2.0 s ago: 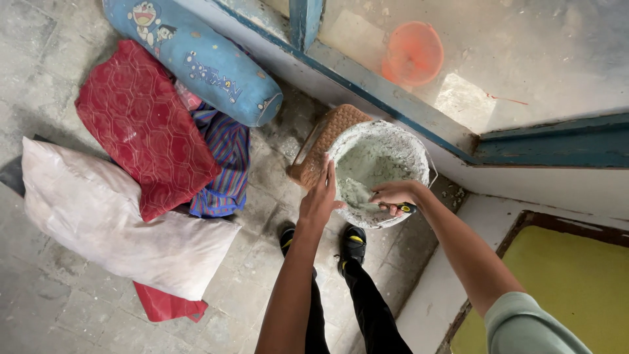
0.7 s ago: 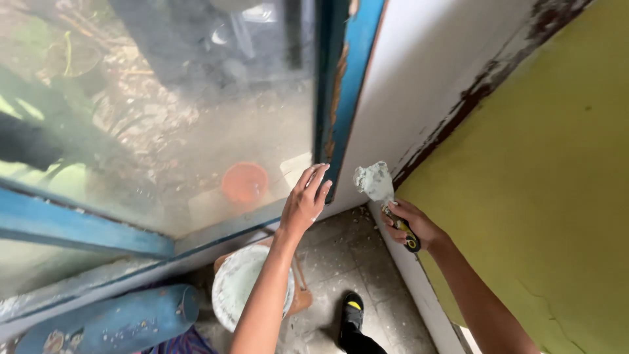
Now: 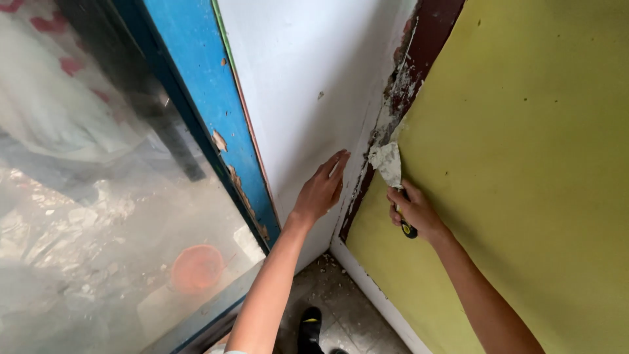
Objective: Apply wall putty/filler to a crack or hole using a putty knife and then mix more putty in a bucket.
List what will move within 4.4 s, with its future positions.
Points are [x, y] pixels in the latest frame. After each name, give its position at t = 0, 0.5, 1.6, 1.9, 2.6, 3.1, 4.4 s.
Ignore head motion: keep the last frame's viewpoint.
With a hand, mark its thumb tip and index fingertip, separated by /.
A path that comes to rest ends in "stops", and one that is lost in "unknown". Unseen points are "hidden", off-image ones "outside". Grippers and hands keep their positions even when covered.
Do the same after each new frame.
putty knife with black and yellow handle: [396, 187] [382, 168] [378, 164] [382, 169] [385, 178] [372, 182] [366, 172]
left hand: [339, 181]/[348, 154] [345, 159]/[358, 130] [365, 157]/[366, 132] [364, 161]/[367, 136] [363, 159]/[365, 134] [348, 157]/[354, 131] [344, 168]/[346, 138]
right hand: [388, 190]/[392, 196] [374, 170]/[374, 170] [371, 169]/[377, 162] [375, 176]/[379, 172] [377, 185]/[383, 171] [369, 183]/[366, 194] [366, 173]/[361, 180]

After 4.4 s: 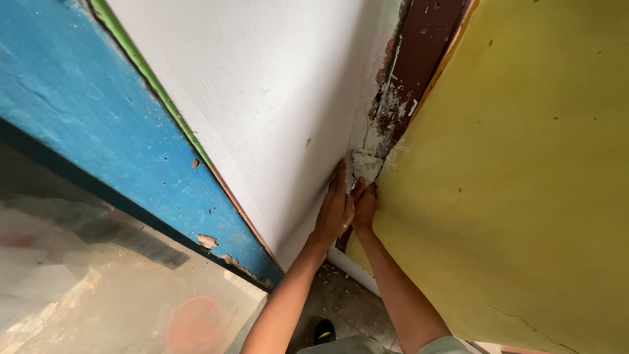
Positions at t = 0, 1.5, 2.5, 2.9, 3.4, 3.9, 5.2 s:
putty knife with black and yellow handle: [364, 182] [363, 180] [380, 132] [361, 125] [365, 120] [372, 118] [374, 125]
left hand: [347, 194]/[342, 162] [340, 198]/[334, 167] [339, 200]/[331, 171] [338, 206]/[331, 178] [352, 190]/[342, 161] [356, 186]/[347, 157] [343, 194]/[332, 169]
right hand: [365, 184]/[361, 190] [361, 179]/[362, 185] [385, 141]/[383, 136] [369, 127]/[364, 119] [368, 141]/[356, 124] [376, 126]/[376, 124] [372, 141]/[370, 136]

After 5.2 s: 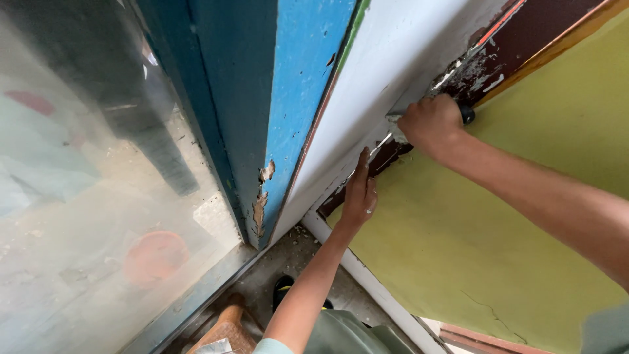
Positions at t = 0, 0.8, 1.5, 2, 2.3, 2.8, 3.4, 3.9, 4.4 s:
putty knife with black and yellow handle: [429, 118] [383, 194] [389, 188] [387, 182] [380, 178] [384, 176] [384, 173] [378, 180] [382, 182]
left hand: [370, 179]/[365, 150] [349, 195]/[351, 166] [367, 189]/[372, 159] [366, 189]/[371, 161] [371, 179]/[376, 147] [375, 173]/[382, 140] [322, 181]/[329, 152] [360, 186]/[369, 154] [385, 180]/[395, 149]
right hand: [421, 133]/[418, 128] [379, 193]/[380, 195] [386, 187]/[390, 184] [384, 182]/[383, 184] [380, 176]/[375, 176] [382, 174]/[376, 173] [381, 171]/[376, 168] [375, 180]/[371, 183] [368, 185]/[374, 180]

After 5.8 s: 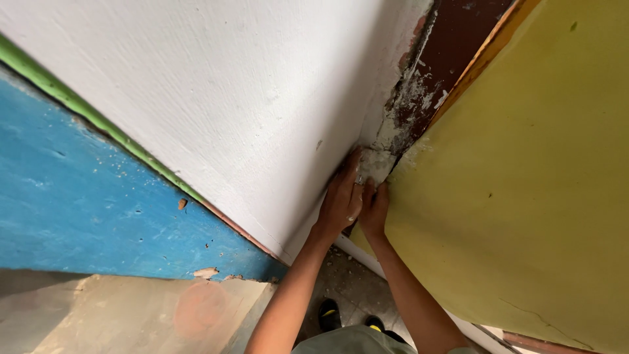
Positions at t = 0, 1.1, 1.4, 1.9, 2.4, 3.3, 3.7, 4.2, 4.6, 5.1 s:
putty knife with black and yellow handle: [371, 182] [373, 176] [374, 176] [376, 177] [370, 177] [374, 173] [369, 172] [376, 174] [371, 194] [386, 192]
left hand: [361, 186]/[360, 153] [289, 209]/[287, 181] [284, 212]/[283, 184] [357, 190]/[353, 159] [357, 195]/[353, 162] [343, 204]/[346, 171] [350, 203]/[348, 171] [345, 206]/[343, 175] [340, 217]/[341, 190] [339, 217]/[338, 190]
right hand: [368, 183]/[367, 191] [368, 176]/[365, 183] [370, 175]/[368, 183] [370, 176]/[366, 183] [367, 174]/[364, 178] [368, 170]/[362, 179] [363, 170]/[361, 182] [370, 170]/[364, 181] [368, 196]/[370, 201] [389, 201]/[387, 195]

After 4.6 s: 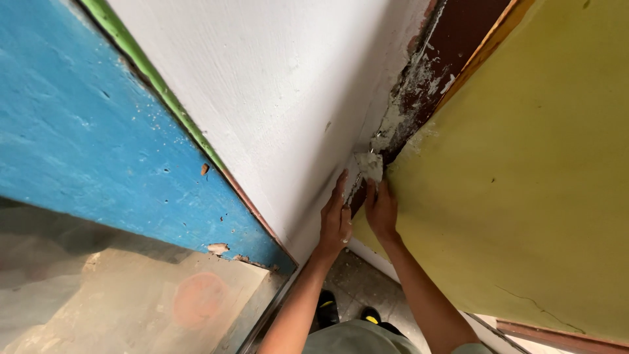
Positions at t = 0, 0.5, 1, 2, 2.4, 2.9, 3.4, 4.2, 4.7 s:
putty knife with black and yellow handle: [374, 180] [388, 178] [402, 154] [396, 156] [390, 135] [393, 133] [399, 139] [403, 139] [407, 153]
left hand: [345, 200]/[345, 174] [342, 201]/[342, 175] [360, 194]/[359, 164] [350, 189]/[346, 158] [350, 190]/[345, 162] [347, 189]/[340, 160] [347, 192]/[341, 163] [352, 191]/[348, 161] [350, 190]/[347, 161]
right hand: [370, 182]/[372, 187] [391, 186]/[389, 181] [406, 165]/[413, 156] [399, 163]/[400, 146] [391, 149]/[395, 144] [388, 140]/[405, 135] [403, 146]/[406, 128] [412, 143]/[416, 133] [413, 162]/[415, 149]

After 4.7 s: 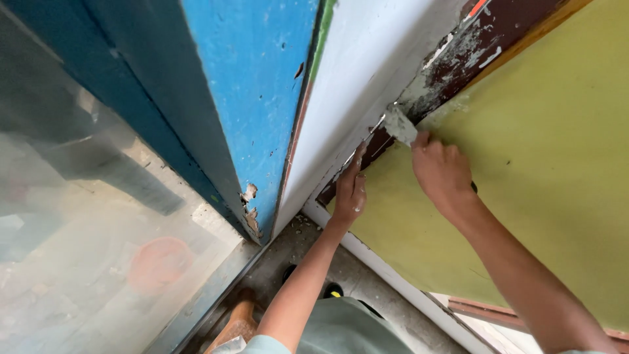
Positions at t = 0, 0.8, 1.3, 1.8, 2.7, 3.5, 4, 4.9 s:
putty knife with black and yellow handle: [423, 146] [424, 148] [376, 158] [372, 159] [376, 163] [377, 172] [376, 182] [378, 195]
left hand: [360, 174]/[361, 144] [360, 177]/[361, 145] [343, 183]/[344, 157] [346, 180]/[345, 158] [378, 168]/[378, 142] [400, 158]/[397, 129] [398, 155]/[398, 125] [391, 162]/[399, 127]
right hand: [428, 154]/[431, 143] [417, 144]/[429, 146] [373, 152]/[374, 161] [371, 151]/[369, 162] [380, 160]/[374, 151] [361, 175]/[368, 161] [359, 186]/[363, 175] [372, 193]/[373, 191]

